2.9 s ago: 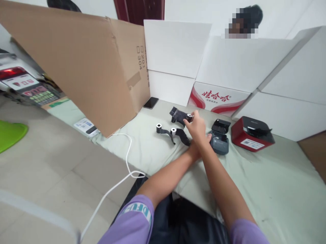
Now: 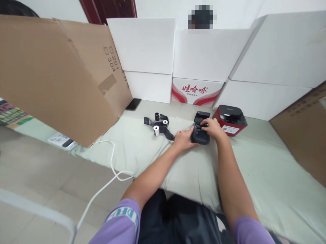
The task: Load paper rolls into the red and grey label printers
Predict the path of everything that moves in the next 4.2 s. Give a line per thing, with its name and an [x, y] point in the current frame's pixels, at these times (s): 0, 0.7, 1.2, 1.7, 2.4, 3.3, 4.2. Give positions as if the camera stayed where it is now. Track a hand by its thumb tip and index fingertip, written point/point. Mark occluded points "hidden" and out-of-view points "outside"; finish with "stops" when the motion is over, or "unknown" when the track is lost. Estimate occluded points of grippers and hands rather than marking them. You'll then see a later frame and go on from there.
left hand: [200, 145]/[194, 126] [199, 136]/[201, 136] [197, 134]/[198, 126] [191, 133]/[193, 127] [192, 132]/[196, 127] [189, 133]/[195, 126] [190, 138]/[197, 129]
right hand: [202, 128]/[200, 126] [206, 117]/[204, 112] [207, 123]/[205, 127] [198, 125]/[200, 127] [205, 127]/[202, 122] [203, 128]/[201, 125] [203, 127]/[201, 125]

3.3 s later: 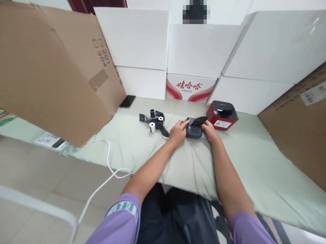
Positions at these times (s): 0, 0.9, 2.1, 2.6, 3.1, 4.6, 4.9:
grey label printer: [194, 129] [195, 130] [228, 139] [234, 143] stops
red label printer: [223, 116] [223, 116] [223, 116] [223, 116] [221, 116] [192, 124] [191, 124]
left hand: [184, 129]/[190, 121] [186, 134]/[192, 124] [183, 130]/[184, 117] [183, 130]/[185, 118] [218, 115]/[213, 112] [182, 121]/[181, 117] [182, 120]/[180, 115]
right hand: [198, 123]/[196, 120] [198, 122]/[196, 121] [219, 143]/[235, 137] [231, 144]/[252, 140] [234, 109]/[234, 116] [203, 125]/[205, 118] [203, 125]/[204, 118]

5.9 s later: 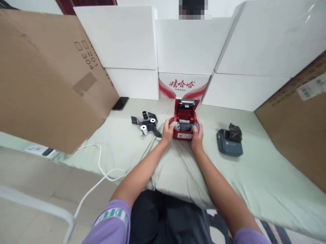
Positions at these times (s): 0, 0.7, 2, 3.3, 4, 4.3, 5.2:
paper roll with black tail: [152, 122] [152, 122] hidden [153, 123] [153, 103] [176, 117] [187, 119]
paper roll with black tail: [185, 126] [185, 126] [137, 120] [133, 135] stops
right hand: [194, 126]/[196, 118] [194, 126]/[195, 118] [134, 122]/[133, 113] [155, 124]/[150, 120] [154, 104]/[151, 92] [179, 115]/[170, 106] [187, 111]/[183, 111]

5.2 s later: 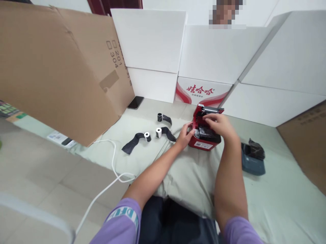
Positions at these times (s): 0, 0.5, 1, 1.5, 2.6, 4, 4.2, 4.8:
red label printer: [206, 132] [206, 132] [206, 133] [205, 133] [205, 132] [215, 120] [222, 120] [240, 126]
left hand: [194, 130]/[194, 122] [203, 142]/[208, 141] [204, 142]/[204, 130] [204, 142]/[201, 127] [204, 141]/[198, 126] [217, 136]/[205, 112] [227, 136]/[214, 112] unknown
right hand: [206, 120]/[201, 118] [213, 110]/[211, 106] [213, 119]/[208, 123] [211, 127]/[213, 115] [209, 126]/[212, 116] [226, 117]/[224, 107] [234, 115]/[234, 107] [252, 120]/[246, 118]

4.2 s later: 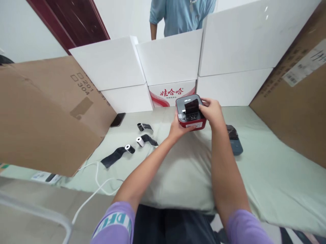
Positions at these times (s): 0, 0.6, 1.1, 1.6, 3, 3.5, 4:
grey label printer: [235, 143] [235, 143] [226, 142] [184, 138] [180, 137] stops
red label printer: [191, 113] [212, 113] stops
right hand: [198, 106]/[198, 98] [220, 105]/[215, 104] [221, 135]/[242, 123] [181, 143]/[198, 125] [187, 130]/[191, 126] [190, 128]/[187, 126] [185, 123]/[185, 123]

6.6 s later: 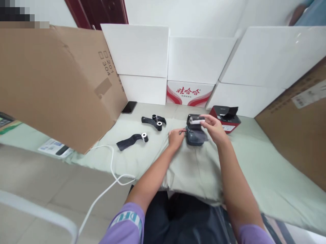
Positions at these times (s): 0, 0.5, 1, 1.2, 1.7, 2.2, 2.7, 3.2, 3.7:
paper roll with black tail: [197, 121] [195, 128] [193, 130] [194, 130] [195, 130] hidden hidden hidden hidden
left hand: [183, 133]/[187, 131] [183, 133]/[187, 131] [183, 133]/[187, 131] [185, 134]/[188, 130] [191, 136]/[195, 135] [192, 136]/[194, 129] [188, 132]/[191, 126] stops
right hand: [198, 123]/[198, 117] [196, 129]/[196, 125] [198, 128]/[197, 124] [199, 126]/[198, 121] [202, 124]/[200, 119] [197, 129]/[197, 123] [197, 130]/[196, 121] [197, 130]/[196, 121] [199, 129]/[199, 122]

